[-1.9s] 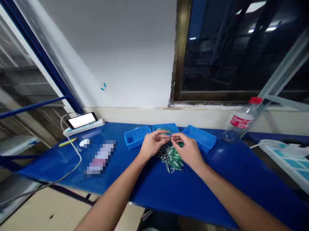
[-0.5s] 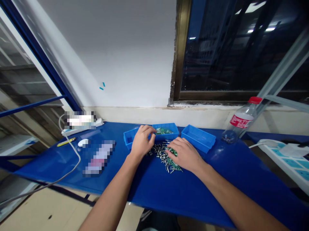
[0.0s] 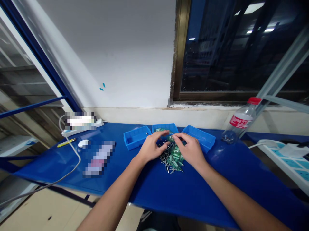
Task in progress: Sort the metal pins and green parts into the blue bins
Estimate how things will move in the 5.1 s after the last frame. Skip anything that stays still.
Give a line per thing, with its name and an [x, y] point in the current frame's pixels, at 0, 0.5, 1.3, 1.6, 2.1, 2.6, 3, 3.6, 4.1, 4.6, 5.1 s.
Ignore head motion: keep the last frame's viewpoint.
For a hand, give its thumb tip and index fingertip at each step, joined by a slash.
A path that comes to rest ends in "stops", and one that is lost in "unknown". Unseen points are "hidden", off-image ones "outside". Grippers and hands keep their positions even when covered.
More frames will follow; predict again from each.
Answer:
small green circuit board: [171, 137] [170, 137] [169, 137] [171, 136] [168, 135] [173, 137] [170, 134] [171, 137] [146, 126] hidden hidden
left hand: [168, 143]/[171, 133] [170, 141]/[170, 140] [171, 143]/[168, 136] [172, 143]/[171, 133] [168, 139]/[169, 136] [174, 149]/[175, 137] [169, 139]/[169, 135] [171, 143]/[173, 137] [147, 129]/[146, 122] [159, 132]/[162, 130] [166, 136]/[169, 133]
right hand: [175, 137]/[172, 138] [172, 139]/[172, 135] [172, 140]/[171, 135] [173, 138]/[176, 132] [173, 137]/[172, 135] [175, 136]/[176, 129] [173, 138]/[173, 137] [178, 133]/[174, 133] [176, 136]/[174, 135] [169, 147]/[168, 145] [171, 148]/[169, 148]

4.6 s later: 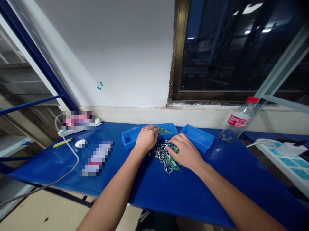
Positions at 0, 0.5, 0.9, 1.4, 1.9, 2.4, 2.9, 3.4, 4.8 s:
left hand: [157, 132]/[160, 130] [165, 135]/[168, 133] [173, 147]/[174, 134] [171, 141]/[169, 131] [168, 140]/[172, 137] [172, 142]/[170, 131] [169, 140]/[172, 137] [169, 139]/[168, 130] [169, 137]/[172, 136]
right hand: [168, 147]/[167, 145] [169, 148]/[167, 148] [175, 138]/[171, 137] [172, 138]/[173, 133] [176, 134]/[174, 131] [172, 138]/[175, 135] [177, 133]/[173, 134] [171, 140]/[172, 138] [173, 147]/[170, 150]

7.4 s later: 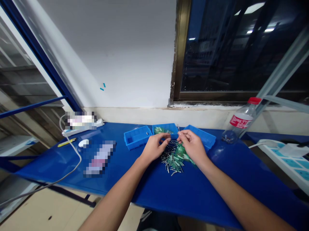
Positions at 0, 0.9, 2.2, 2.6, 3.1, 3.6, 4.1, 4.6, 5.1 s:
left hand: [171, 140]/[172, 135] [170, 150]/[174, 150] [174, 141]/[174, 138] [175, 141]/[175, 136] [172, 145]/[171, 127] [172, 139]/[170, 127] [170, 149]/[173, 145] [169, 149]/[173, 147] [168, 150]/[174, 148]
right hand: [179, 133]/[178, 136] [184, 129]/[180, 133] [175, 143]/[174, 140] [177, 142]/[174, 141] [174, 142]/[174, 143] [174, 140]/[173, 141] [187, 129]/[184, 134] [183, 130]/[180, 135] [183, 130]/[180, 136]

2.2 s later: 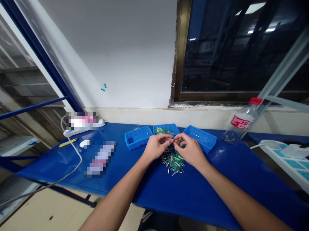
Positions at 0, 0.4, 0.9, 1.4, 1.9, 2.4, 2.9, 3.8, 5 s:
left hand: [174, 142]/[174, 138] [176, 142]/[176, 137] [172, 146]/[172, 128] [172, 140]/[170, 127] [171, 149]/[173, 146] [170, 149]/[174, 147] [169, 150]/[174, 149] [171, 143]/[174, 137] [171, 141]/[175, 139]
right hand: [176, 144]/[174, 141] [177, 142]/[175, 141] [175, 142]/[175, 143] [175, 140]/[173, 142] [187, 129]/[184, 134] [184, 130]/[181, 136] [183, 131]/[180, 136] [176, 143]/[174, 140] [177, 141]/[174, 138]

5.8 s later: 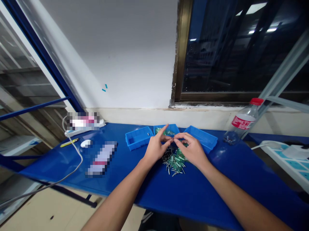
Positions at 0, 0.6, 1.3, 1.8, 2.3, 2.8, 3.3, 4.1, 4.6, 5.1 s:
left hand: [172, 141]/[170, 126] [172, 138]/[168, 125] [173, 139]/[174, 132] [171, 150]/[175, 145] [169, 145]/[172, 144] [173, 140]/[172, 138] [175, 142]/[173, 135] [173, 140]/[166, 128] [174, 140]/[175, 139] [172, 144]/[168, 140]
right hand: [176, 140]/[174, 140] [176, 139]/[174, 143] [177, 138]/[175, 139] [178, 137]/[178, 141] [188, 129]/[185, 134] [175, 143]/[174, 141] [176, 144]/[176, 138] [177, 144]/[174, 136] [178, 141]/[177, 140] [175, 141]/[174, 141]

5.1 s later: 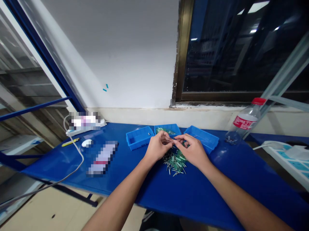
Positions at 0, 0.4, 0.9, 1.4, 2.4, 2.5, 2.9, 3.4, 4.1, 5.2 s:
small green circuit board: hidden hidden hidden hidden hidden hidden [177, 130] [181, 139] [182, 135] [176, 132]
left hand: [173, 144]/[169, 139] [173, 139]/[168, 133] [174, 145]/[175, 143] [171, 149]/[174, 147] [172, 145]/[176, 144] [173, 142]/[176, 137] [176, 131]/[174, 124] [181, 146]/[185, 136] [180, 144]/[180, 132] [172, 134]/[173, 132]
right hand: [176, 141]/[174, 141] [177, 140]/[175, 143] [179, 137]/[180, 140] [186, 131]/[183, 139] [184, 142]/[180, 142] [184, 139]/[180, 137] [177, 133]/[179, 128] [180, 137]/[184, 129] [182, 135]/[184, 128] [179, 139]/[180, 131]

